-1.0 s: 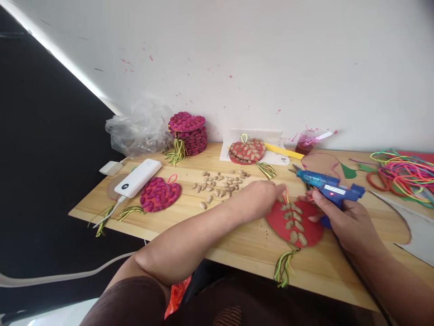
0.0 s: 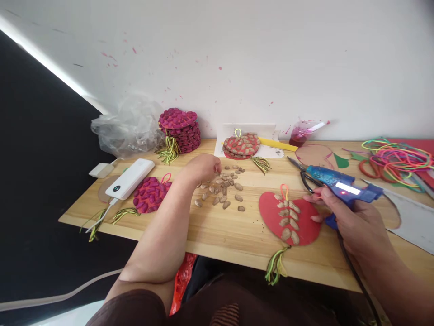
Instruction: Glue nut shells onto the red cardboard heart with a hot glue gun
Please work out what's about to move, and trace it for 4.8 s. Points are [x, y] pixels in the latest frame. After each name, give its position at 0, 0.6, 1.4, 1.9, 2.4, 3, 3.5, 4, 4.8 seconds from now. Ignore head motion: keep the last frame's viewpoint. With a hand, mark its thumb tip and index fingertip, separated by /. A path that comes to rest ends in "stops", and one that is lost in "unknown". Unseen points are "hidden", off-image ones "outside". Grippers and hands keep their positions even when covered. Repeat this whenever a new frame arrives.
left hand: [210, 175]/[219, 173] [199, 179]/[204, 178] [197, 171]/[203, 170] [205, 177]/[212, 176] [246, 173]/[247, 175] [245, 180]/[247, 185] [240, 177]/[247, 177] [243, 176]/[253, 172] [248, 180]/[252, 182]

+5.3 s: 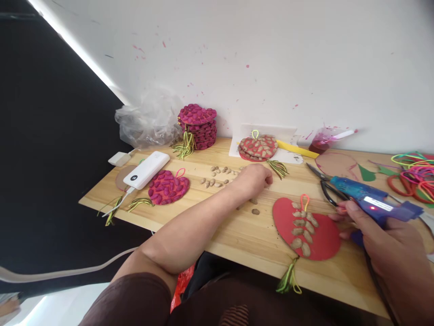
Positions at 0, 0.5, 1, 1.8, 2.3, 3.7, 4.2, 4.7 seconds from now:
blue hot glue gun: [372, 203] [377, 203] [379, 204] [378, 205] [381, 205] outside outside outside
tan nut shell: hidden hidden hidden hidden hidden [261, 175] [306, 184] [312, 197]
left hand: [264, 183]/[270, 184] [247, 150]/[243, 156] [264, 179]/[267, 183] [263, 178]/[265, 181] [259, 178]/[262, 183] [274, 181]/[272, 181] [310, 184]/[299, 181] [314, 201]/[314, 190]
right hand: [341, 201]/[341, 205] [345, 200]/[341, 204] [347, 201]/[342, 205] [348, 202]/[343, 205] [348, 202]/[342, 205] outside [332, 207]/[326, 205] [309, 195]/[315, 203]

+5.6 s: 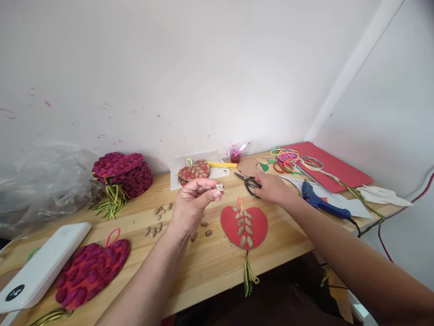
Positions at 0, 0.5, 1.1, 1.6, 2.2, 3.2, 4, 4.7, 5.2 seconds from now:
black scissors: [248, 181] [251, 206] [235, 205] [237, 205] [240, 205] [241, 204] [253, 184] [250, 179] [253, 174]
tan nut shell: [220, 187] [218, 185] [218, 185] [218, 185] [220, 188] [221, 188] [236, 200] [238, 199] [234, 193]
left hand: [222, 192]/[216, 185] [221, 190]/[213, 183] [220, 191]/[210, 185] [221, 192]/[211, 186] [223, 193]/[213, 188] [223, 192]/[216, 188] [231, 201]/[231, 196] [239, 207]/[234, 195] [235, 202]/[230, 190]
right hand: [252, 188]/[254, 183] [237, 211]/[248, 216] [226, 218]/[244, 215] [226, 218]/[244, 219] [228, 220]/[247, 219] [230, 215]/[250, 217] [237, 203]/[241, 204] [239, 205]/[239, 193] [239, 195]/[239, 189]

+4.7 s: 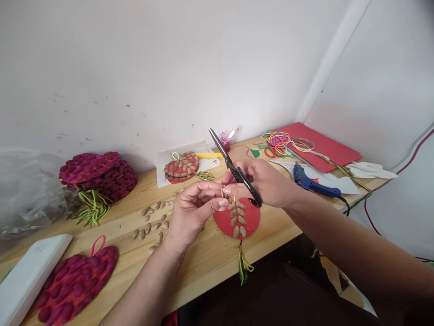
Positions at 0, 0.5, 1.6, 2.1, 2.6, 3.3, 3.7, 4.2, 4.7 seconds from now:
black scissors: [235, 170] [239, 164] [234, 173] [237, 175] [234, 175] [235, 198] stops
tan nut shell: [224, 192] [220, 186] [222, 190] [219, 187] [222, 190] [211, 181] stops
left hand: [226, 201]/[221, 188] [222, 196]/[215, 184] [223, 193]/[218, 188] [217, 189]/[213, 185] [222, 194]/[217, 187] [210, 186]/[205, 181] stops
right hand: [225, 199]/[226, 186] [225, 189]/[225, 182] [222, 196]/[226, 189] [221, 196]/[225, 190] [222, 200]/[225, 192] [230, 214]/[249, 210] [230, 207]/[249, 208] stops

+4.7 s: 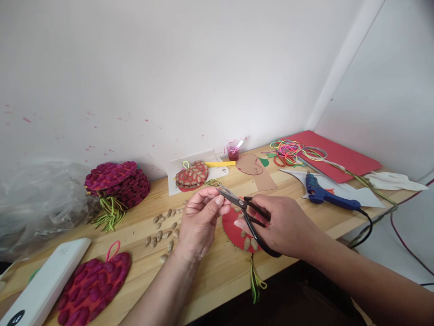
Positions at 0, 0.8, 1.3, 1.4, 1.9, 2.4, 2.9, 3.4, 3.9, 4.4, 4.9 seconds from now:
right hand: [242, 219]/[262, 221] [242, 220]/[261, 221] [243, 218]/[262, 220] [243, 219]/[262, 220] [243, 218]/[263, 220] [246, 218]/[270, 216] [253, 213]/[270, 217] [252, 214]/[271, 218] [253, 214]/[271, 218] [253, 212]/[271, 217] [253, 211]/[275, 215]

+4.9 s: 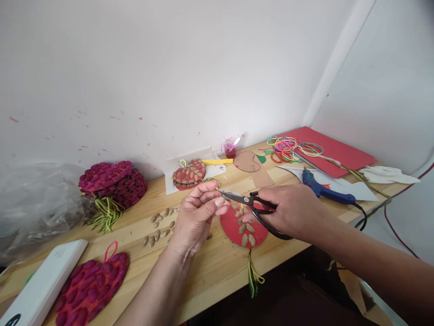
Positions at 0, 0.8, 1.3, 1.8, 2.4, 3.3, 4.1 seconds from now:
black scissors: [250, 202] [255, 180] [247, 197] [243, 201] [244, 201] [244, 200] [257, 178]
tan nut shell: [222, 194] [218, 192] [216, 189] [218, 188] [218, 188] [217, 187] [214, 188]
left hand: [224, 199]/[216, 185] [217, 196]/[212, 188] [215, 193]/[210, 185] [217, 194]/[212, 186] [218, 194]/[210, 187] [217, 193]/[209, 188] [213, 190]/[207, 184]
right hand: [250, 208]/[271, 211] [259, 184]/[268, 191] [247, 214]/[265, 212] [249, 211]/[264, 213] [250, 209]/[264, 213] [248, 208]/[264, 212] [260, 184]/[269, 189]

